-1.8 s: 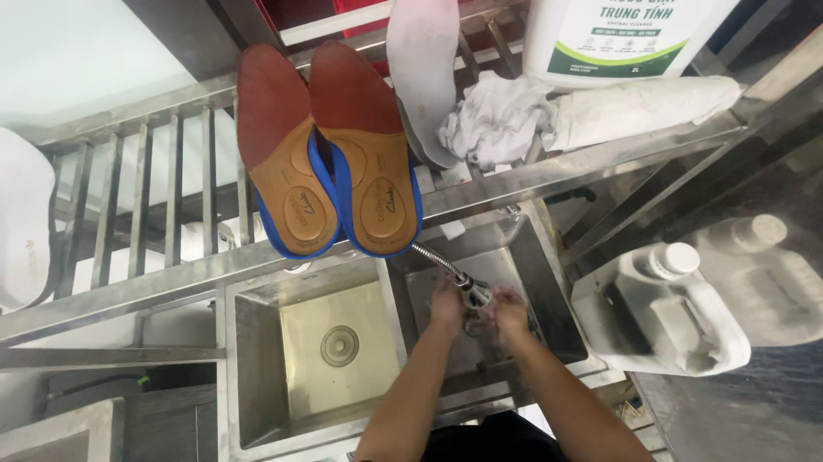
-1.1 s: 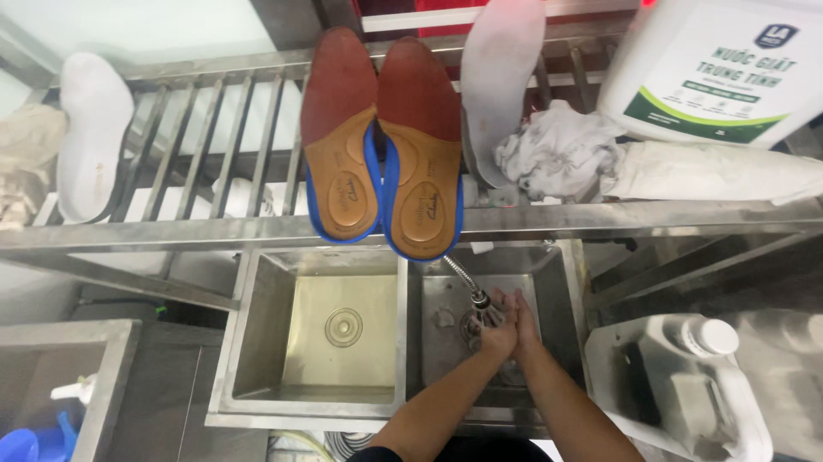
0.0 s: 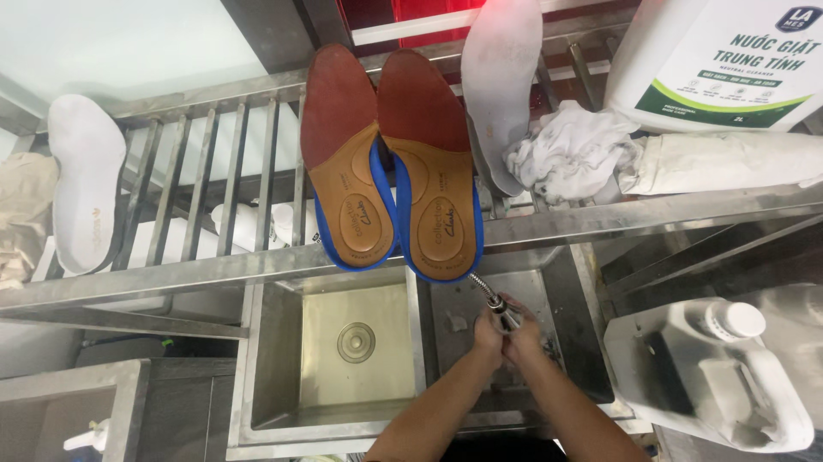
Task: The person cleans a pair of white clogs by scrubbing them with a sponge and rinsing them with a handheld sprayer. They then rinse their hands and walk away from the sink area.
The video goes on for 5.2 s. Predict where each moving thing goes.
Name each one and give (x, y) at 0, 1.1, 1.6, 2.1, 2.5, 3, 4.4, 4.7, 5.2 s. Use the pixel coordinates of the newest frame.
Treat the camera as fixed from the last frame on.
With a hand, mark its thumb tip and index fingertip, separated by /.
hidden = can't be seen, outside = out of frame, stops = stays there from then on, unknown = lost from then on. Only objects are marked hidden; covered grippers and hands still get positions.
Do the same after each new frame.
left hand: (490, 304)/(505, 303) (527, 306)/(533, 303) (521, 301)/(532, 308) (472, 300)/(480, 314) (514, 297)/(521, 320) (462, 297)/(470, 294) (506, 299)/(510, 321) (489, 309)/(496, 304) (405, 314)/(409, 312)
right hand: (514, 302)/(505, 295) (523, 320)/(518, 313) (536, 323)/(527, 329) (527, 318)/(518, 314) (542, 315)/(529, 323) (512, 312)/(504, 310) (559, 316)/(560, 327) (521, 331)/(513, 325) (473, 280)/(468, 271)

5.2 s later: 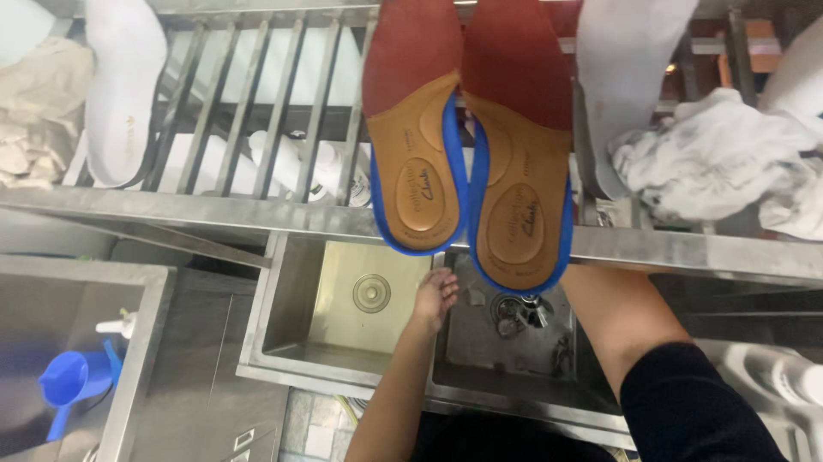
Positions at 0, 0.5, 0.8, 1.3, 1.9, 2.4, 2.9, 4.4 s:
left hand: (445, 270)/(449, 268) (452, 284)/(456, 284) (454, 269)/(456, 257) (460, 246)/(469, 229) (548, 275)/(562, 272) (548, 256)/(555, 251) (542, 249)/(552, 265) (488, 425)/(489, 387)
right hand: (521, 241)/(516, 230) (511, 224)/(512, 217) (520, 217)/(524, 212) (572, 201)/(583, 200) (564, 291)/(545, 288) (563, 275)/(534, 275) (576, 266)/(549, 262) outside

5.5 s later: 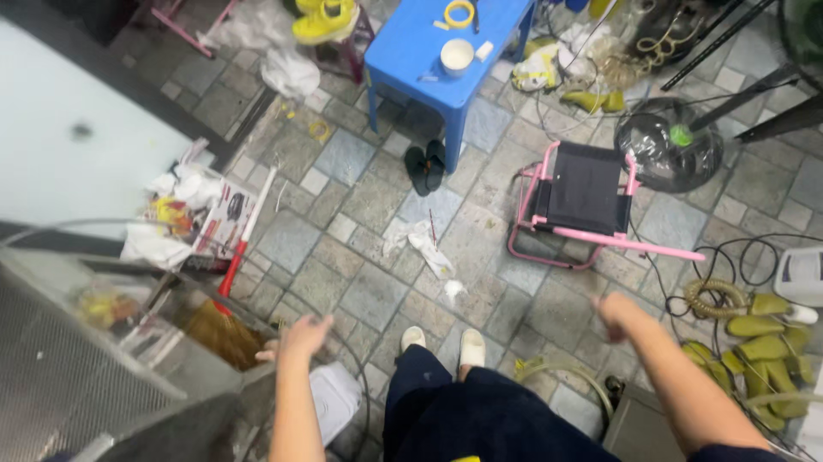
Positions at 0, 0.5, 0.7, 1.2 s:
left hand: (333, 319)/(312, 311) (408, 319)/(406, 331) (394, 313)/(380, 336) (371, 289)/(370, 273)
right hand: (584, 327)/(588, 296) (509, 333)/(516, 322) (500, 343)/(514, 329) (522, 370)/(520, 339)

